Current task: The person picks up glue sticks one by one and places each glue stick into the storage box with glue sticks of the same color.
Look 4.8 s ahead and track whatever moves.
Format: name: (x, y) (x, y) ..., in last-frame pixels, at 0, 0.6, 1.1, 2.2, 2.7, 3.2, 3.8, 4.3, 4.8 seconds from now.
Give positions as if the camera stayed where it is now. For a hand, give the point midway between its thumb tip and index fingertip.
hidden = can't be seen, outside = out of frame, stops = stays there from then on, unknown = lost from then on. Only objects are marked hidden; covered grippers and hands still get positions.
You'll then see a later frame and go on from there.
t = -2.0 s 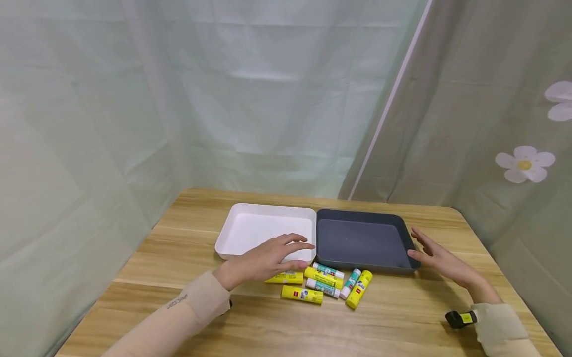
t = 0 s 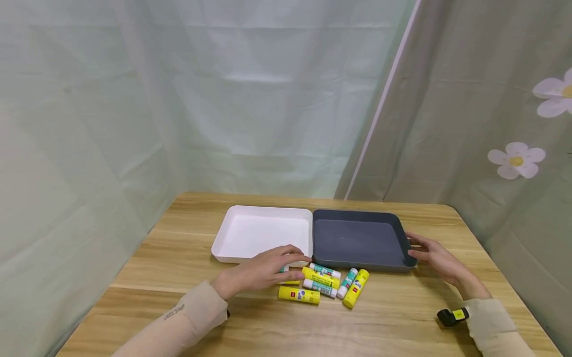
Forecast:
left hand: (297, 270) (298, 279) (298, 285) (298, 295) (297, 298) (296, 302) (292, 302) (293, 297) (293, 297)

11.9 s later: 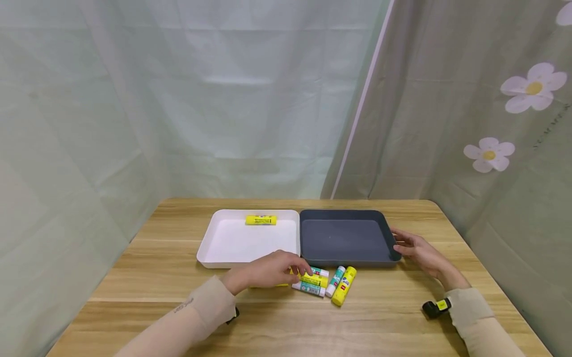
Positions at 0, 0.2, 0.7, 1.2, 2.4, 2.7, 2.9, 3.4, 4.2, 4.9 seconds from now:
teal and white glue stick: (308, 289) (308, 289) (309, 290) (310, 292) (311, 282) (310, 276) (310, 272) (313, 250) (317, 233) (323, 221)
left hand: (297, 280) (296, 283) (296, 289) (296, 297) (297, 284) (298, 278) (299, 274) (301, 254) (303, 236) (310, 224)

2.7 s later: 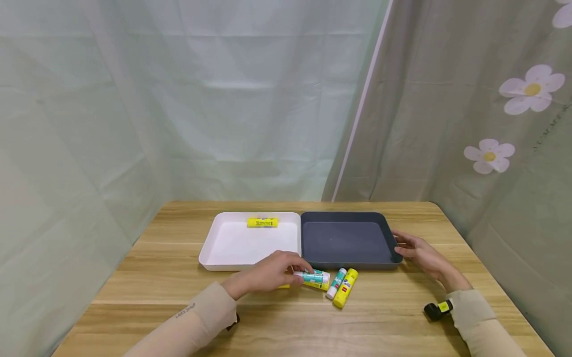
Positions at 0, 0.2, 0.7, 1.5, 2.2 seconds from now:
teal and white glue stick: (311, 278) (311, 274) (314, 252) (317, 235) (323, 222)
left hand: (299, 280) (300, 275) (302, 255) (304, 237) (311, 225)

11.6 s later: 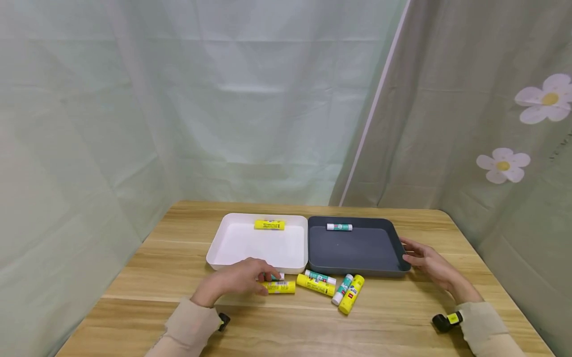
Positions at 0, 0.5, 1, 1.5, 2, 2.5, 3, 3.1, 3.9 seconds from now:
yellow glue stick: (278, 288) (279, 292) (279, 295) (280, 290) (282, 284) (285, 272) (283, 266) (282, 264) (278, 251)
left hand: (263, 289) (262, 296) (264, 299) (267, 292) (270, 286) (273, 273) (271, 268) (270, 266) (266, 252)

